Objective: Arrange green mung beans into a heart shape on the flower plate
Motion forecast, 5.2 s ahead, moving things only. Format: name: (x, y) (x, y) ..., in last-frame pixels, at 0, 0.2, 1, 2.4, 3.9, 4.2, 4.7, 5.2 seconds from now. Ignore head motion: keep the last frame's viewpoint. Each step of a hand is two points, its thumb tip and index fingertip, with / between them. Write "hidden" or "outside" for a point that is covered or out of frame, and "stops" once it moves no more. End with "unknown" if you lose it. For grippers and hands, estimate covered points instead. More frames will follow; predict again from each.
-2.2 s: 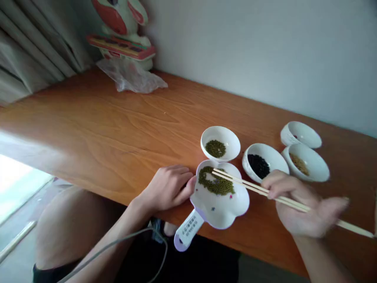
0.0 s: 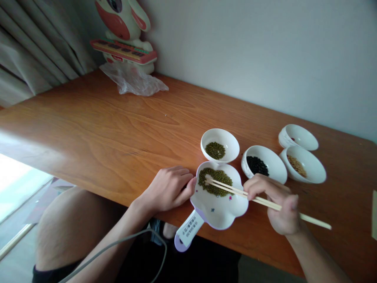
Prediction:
pair of wooden chopsticks: (264, 201) (265, 202) (269, 202) (276, 202) (299, 182) (282, 199) (272, 199) (307, 185)
right hand: (304, 205)/(252, 205) (298, 202)/(251, 204) (314, 206)/(258, 206) (332, 204)/(264, 205) outside/(299, 181) (349, 200)/(270, 201) (311, 198)/(259, 203) outside/(313, 191)

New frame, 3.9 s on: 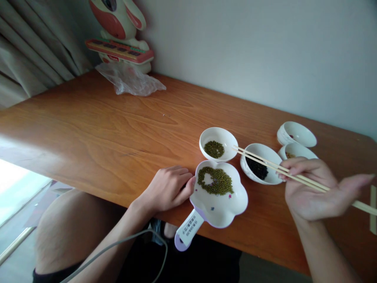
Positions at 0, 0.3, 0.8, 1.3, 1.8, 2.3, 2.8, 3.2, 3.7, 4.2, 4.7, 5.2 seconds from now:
pair of wooden chopsticks: (298, 178) (281, 196) (272, 197) (305, 181) (284, 196) (277, 196) (316, 176) (302, 186) (287, 193) (284, 193) stops
right hand: outside/(297, 177) (347, 195)/(269, 199) (309, 194)/(258, 201) outside/(312, 188) (346, 192)/(270, 198) (317, 191)/(263, 199) outside/(329, 185) outside/(293, 188) (339, 187)/(273, 196) (337, 188)/(271, 197) (332, 189)/(268, 197) (328, 186)/(269, 199)

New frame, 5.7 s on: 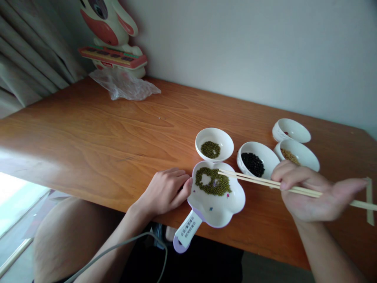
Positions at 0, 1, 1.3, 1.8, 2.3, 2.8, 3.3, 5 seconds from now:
pair of wooden chopsticks: (292, 189) (273, 191) (271, 191) (274, 193) (276, 193) (285, 190) (299, 181) (269, 236)
right hand: (374, 186)/(285, 191) (319, 186)/(262, 194) (313, 185)/(261, 195) (319, 193)/(263, 198) (321, 192)/(264, 197) (348, 180)/(275, 194) (374, 179)/(287, 176) (268, 238)/(271, 219)

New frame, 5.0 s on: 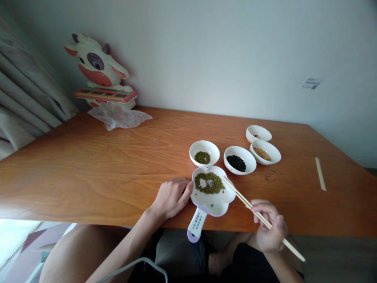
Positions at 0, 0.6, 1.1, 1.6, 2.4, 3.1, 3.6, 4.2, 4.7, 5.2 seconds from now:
pair of wooden chopsticks: (259, 215) (264, 200) (254, 192) (262, 183) (260, 180) (236, 194) (240, 196) (242, 190) (241, 194) (239, 196)
left hand: (193, 184)/(186, 196) (203, 183)/(185, 197) (189, 171)/(182, 182) (191, 174)/(183, 182) (194, 171)/(186, 182) (194, 172)/(183, 181) (196, 177)/(186, 184) stops
right hand: (259, 217)/(258, 202) (301, 205)/(261, 202) (294, 197)/(257, 198) (296, 174)/(258, 187) (288, 173)/(258, 185) (258, 197)/(239, 203) (264, 189)/(242, 203) (258, 177)/(241, 195) (274, 189)/(243, 202) (267, 197)/(240, 204)

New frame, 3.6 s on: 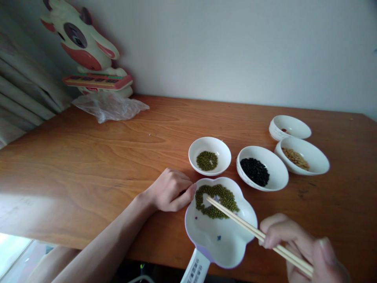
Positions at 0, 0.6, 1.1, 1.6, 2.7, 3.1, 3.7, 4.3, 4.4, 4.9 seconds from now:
pair of wooden chopsticks: (265, 239) (269, 229) (267, 236) (263, 241) (262, 240) (261, 238) (290, 208) (291, 250) (287, 250) (283, 254)
right hand: (321, 245)/(269, 253) (303, 212)/(266, 236) (356, 261)/(269, 247) (341, 281)/(263, 251) (334, 273)/(259, 247) (334, 269)/(260, 251) outside/(282, 210) (343, 258)/(275, 253) (330, 256)/(271, 253) (319, 261)/(275, 259)

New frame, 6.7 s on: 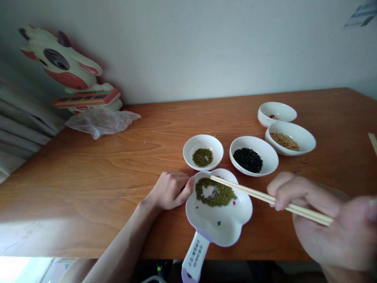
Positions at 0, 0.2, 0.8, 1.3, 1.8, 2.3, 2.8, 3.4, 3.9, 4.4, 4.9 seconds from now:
pair of wooden chopsticks: (283, 204) (283, 203) (269, 216) (276, 213) (270, 215) (273, 215) (275, 213) (280, 209) (279, 175) (280, 199) (282, 221)
right hand: outside/(281, 213) (334, 191)/(275, 210) (292, 210)/(267, 224) (334, 219)/(275, 224) (291, 210)/(264, 221) (297, 209)/(265, 221) (322, 221)/(271, 221) (361, 214)/(280, 220) (345, 156)/(265, 175) unknown

